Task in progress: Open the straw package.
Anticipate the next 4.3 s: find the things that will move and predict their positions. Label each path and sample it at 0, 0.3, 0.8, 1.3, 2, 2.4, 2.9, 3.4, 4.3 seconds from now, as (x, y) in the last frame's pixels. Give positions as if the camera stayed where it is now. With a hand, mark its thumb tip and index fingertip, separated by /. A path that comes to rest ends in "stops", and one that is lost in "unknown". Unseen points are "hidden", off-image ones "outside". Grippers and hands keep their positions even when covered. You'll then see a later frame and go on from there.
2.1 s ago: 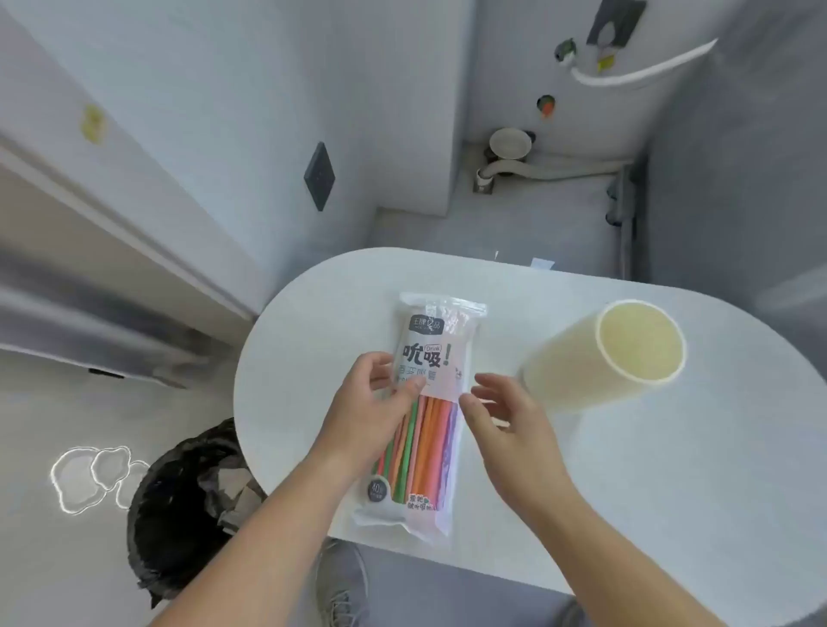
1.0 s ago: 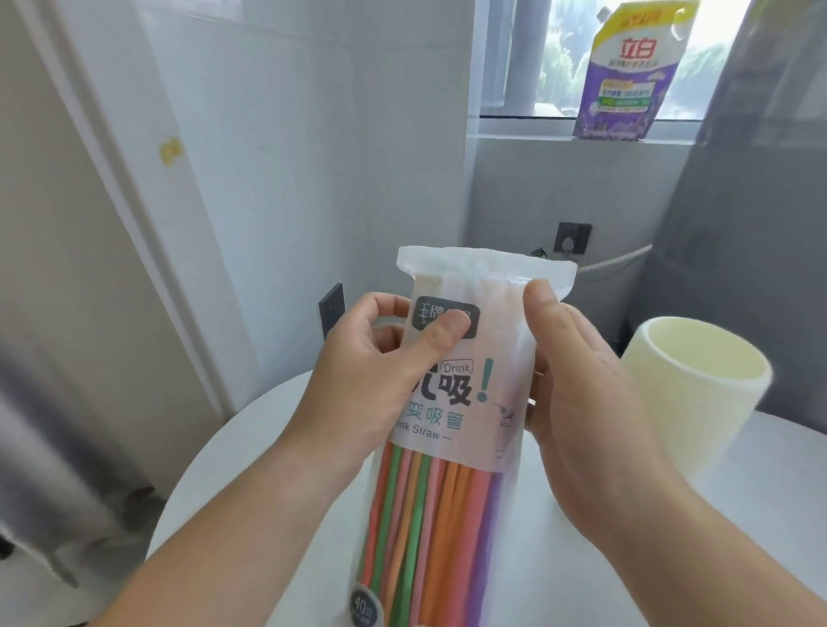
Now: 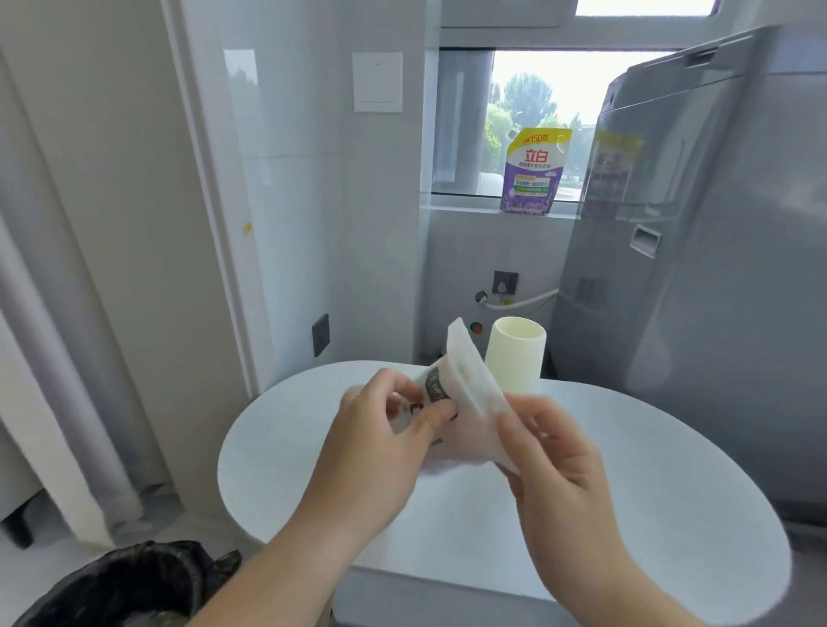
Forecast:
plastic package of colorful straws: (459, 407) (454, 418) (441, 430) (431, 435) (435, 435) (431, 435) (435, 436) (441, 437) (387, 399)
left hand: (449, 401)/(431, 409) (452, 430)/(443, 447) (445, 435)/(426, 445) (439, 442)/(419, 444) (438, 447)/(442, 455) (434, 444)/(437, 455) (405, 428)/(407, 446) (423, 449)/(421, 456) (447, 395)/(453, 379)
right hand: (498, 416)/(478, 413) (467, 447)/(473, 455) (455, 468)/(453, 470) (442, 459)/(437, 476) (443, 462)/(446, 484) (439, 459)/(441, 479) (469, 437)/(463, 459) (480, 429)/(489, 446) (540, 436)/(498, 434)

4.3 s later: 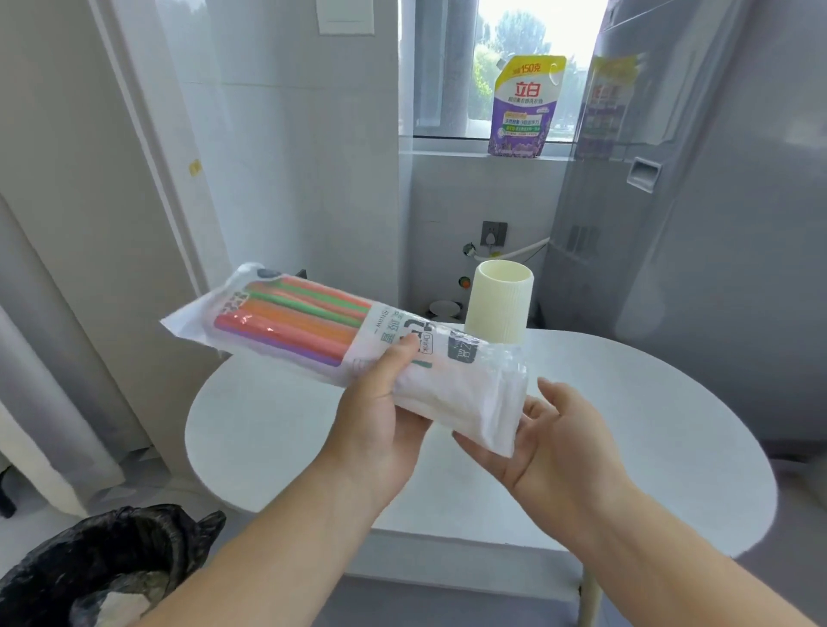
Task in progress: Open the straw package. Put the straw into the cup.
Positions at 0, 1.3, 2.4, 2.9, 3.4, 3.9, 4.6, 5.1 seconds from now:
plastic package of colorful straws: (355, 349) (318, 359) (297, 361) (294, 363) (277, 364) (317, 361) (333, 361) (341, 360)
small bunch of green, orange and pink straws: hidden (480, 379) (506, 361) (534, 330) (636, 241) (656, 177) (639, 202) (557, 224)
left hand: (422, 341)/(430, 325) (383, 339)/(388, 326) (362, 335)/(362, 326) (354, 334)/(358, 330) (338, 334)/(340, 327) (378, 339)/(382, 330) (391, 345)/(394, 335) (400, 346)/(404, 337)
right hand: (524, 382)/(479, 382) (484, 372)/(487, 382) (506, 343)/(495, 355) (542, 308)/(524, 316) (676, 201)/(661, 222) (658, 141)/(647, 167) (652, 162)/(645, 193) (543, 208)/(549, 233)

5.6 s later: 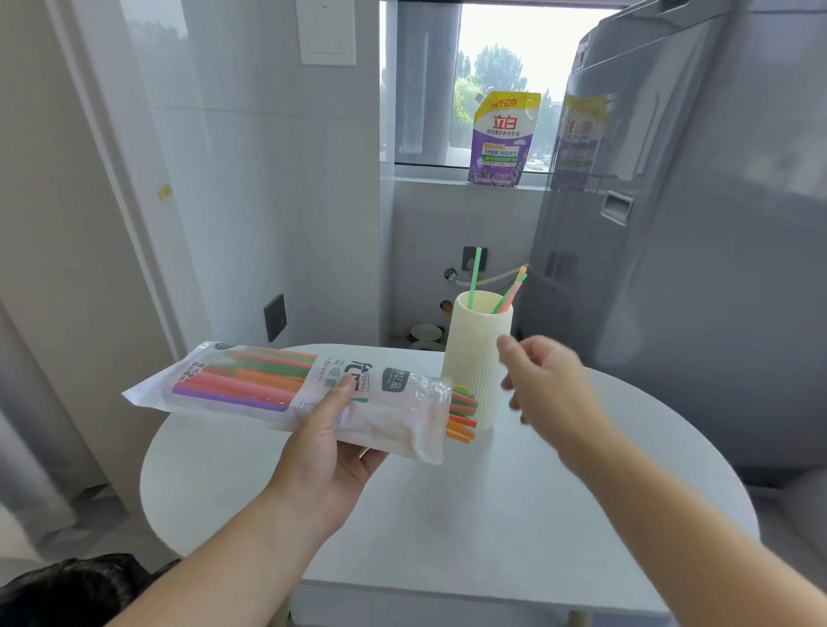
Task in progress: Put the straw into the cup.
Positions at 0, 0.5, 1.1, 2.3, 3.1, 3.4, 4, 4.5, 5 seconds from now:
plastic package of colorful straws: (300, 394) (294, 394) (285, 398) (274, 395) (256, 396) (274, 397) (287, 399) (285, 397) (292, 397)
bunch of yellow, pink, red and green straws: hidden hidden (469, 395) (484, 375) (559, 308) (608, 282) (608, 267) (596, 263) (497, 281)
left hand: (361, 377)/(366, 363) (356, 378)/(364, 363) (348, 374)/(351, 362) (337, 369)/(346, 358) (321, 364)/(327, 359) (339, 369)/(345, 363) (349, 374)/(352, 364) (348, 375)/(352, 364) (353, 377)/(359, 367)
right hand: (500, 334)/(498, 365) (457, 384)/(453, 396) (495, 372)/(488, 387) (504, 351)/(490, 360) (618, 270)/(597, 287) (672, 244)/(657, 263) (656, 222)/(643, 248) (621, 222)/(612, 249) (484, 248)/(506, 261)

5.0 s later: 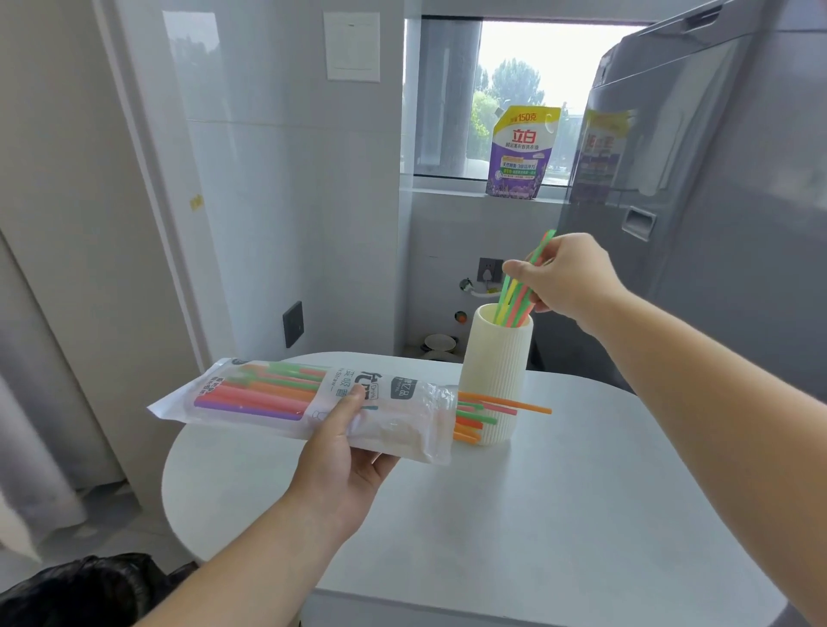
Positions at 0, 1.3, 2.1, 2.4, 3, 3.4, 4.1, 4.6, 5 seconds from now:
plastic package of colorful straws: (313, 405) (320, 400) (310, 403) (316, 403) (314, 403) (310, 402) (293, 399) (304, 403) (293, 402)
bunch of green and orange straws: hidden (485, 411) (487, 409) (490, 410) (488, 410) (488, 402) (491, 396) (505, 399) (537, 363)
left hand: (373, 387)/(379, 377) (381, 385)/(387, 370) (369, 386)/(375, 373) (375, 388)/(381, 374) (374, 386)/(379, 371) (371, 385)/(376, 372) (358, 377)/(362, 365) (367, 381)/(370, 369) (354, 379)/(361, 373)
right hand: (506, 262)/(528, 275) (490, 409)/(485, 415) (507, 416)/(501, 413) (504, 412)/(499, 411) (504, 412)/(498, 413) (511, 402)/(505, 399) (518, 385)/(513, 399) (503, 381)/(487, 382) (557, 340)/(546, 354)

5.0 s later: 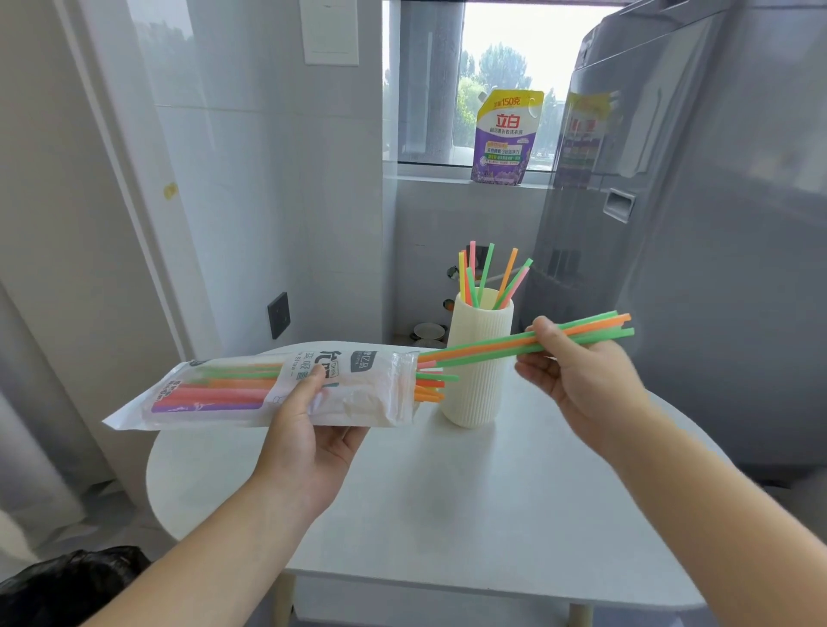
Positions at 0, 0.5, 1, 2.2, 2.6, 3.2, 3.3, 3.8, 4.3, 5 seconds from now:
plastic package of colorful straws: (274, 388) (276, 391) (289, 390) (300, 393) (302, 392) (300, 388) (302, 387) (289, 389) (279, 389) (282, 387)
bunch of green and orange straws: (517, 344) (620, 262) (567, 231) (504, 253) (491, 285) hidden hidden hidden hidden hidden
thick bunch of pink, green, yellow and orange straws: hidden hidden hidden hidden hidden hidden (464, 405) (471, 397) (470, 385) (475, 389)
left hand: (335, 364)/(342, 358) (338, 366)/(344, 356) (349, 369)/(353, 359) (356, 373)/(361, 363) (358, 374)/(360, 364) (359, 370)/(362, 357) (362, 370)/(366, 356) (352, 370)/(355, 359) (345, 367)/(345, 353) (345, 366)/(345, 353)
right hand: (535, 320)/(525, 334) (640, 228)/(634, 243) (576, 192)/(582, 210) (487, 227)/(510, 241) (480, 237)/(508, 211) (473, 371)/(468, 404) (467, 374)/(462, 401) (499, 360)/(489, 391) (497, 362)/(497, 388) (490, 363)/(464, 384)

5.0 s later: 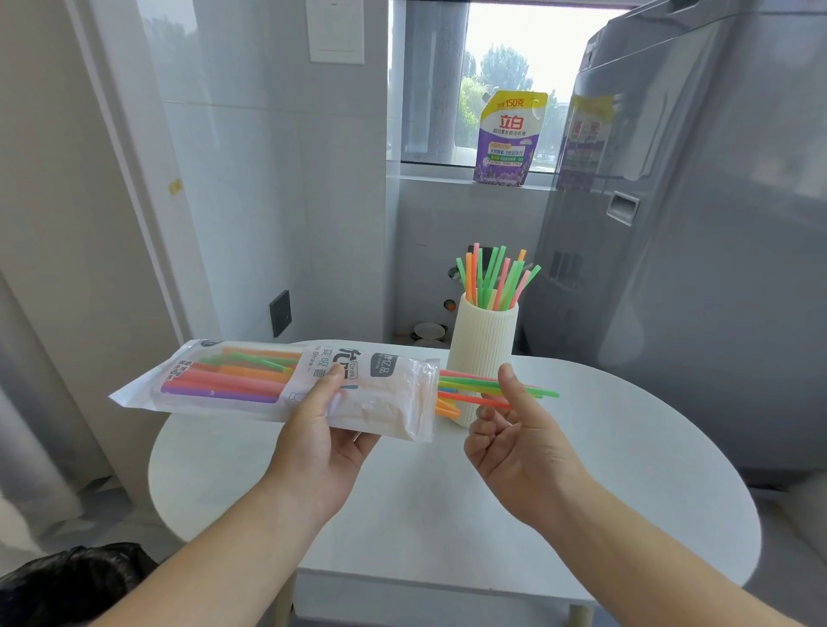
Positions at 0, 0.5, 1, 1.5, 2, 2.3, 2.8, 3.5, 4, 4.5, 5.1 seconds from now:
plastic package of colorful straws: (287, 385) (295, 386) (285, 385) (274, 390) (291, 390) (299, 391) (301, 390) (304, 391) stops
thick bunch of pink, green, yellow and orange straws: (481, 389) (496, 390) (509, 356) (571, 313) (634, 246) (625, 244) (612, 227) (592, 230) (516, 255) (495, 285) (495, 285)
left hand: (351, 365)/(350, 351) (357, 367)/(358, 354) (349, 364)/(355, 357) (338, 365)/(341, 357) (352, 369)/(353, 359) (360, 371)/(362, 359) (360, 373)/(362, 361) (363, 373)/(366, 362) (366, 377)/(369, 366) (366, 376)/(368, 364) (369, 372)/(371, 359)
right hand: (497, 364)/(469, 384) (480, 369)/(467, 370) (515, 336)/(500, 348) (602, 272)/(592, 294) (670, 200)/(664, 224) (646, 200)/(645, 229) (634, 177)/(639, 209) (608, 184)/(618, 209) (497, 232)/(517, 241) (496, 240)/(506, 219) (474, 379)/(467, 404)

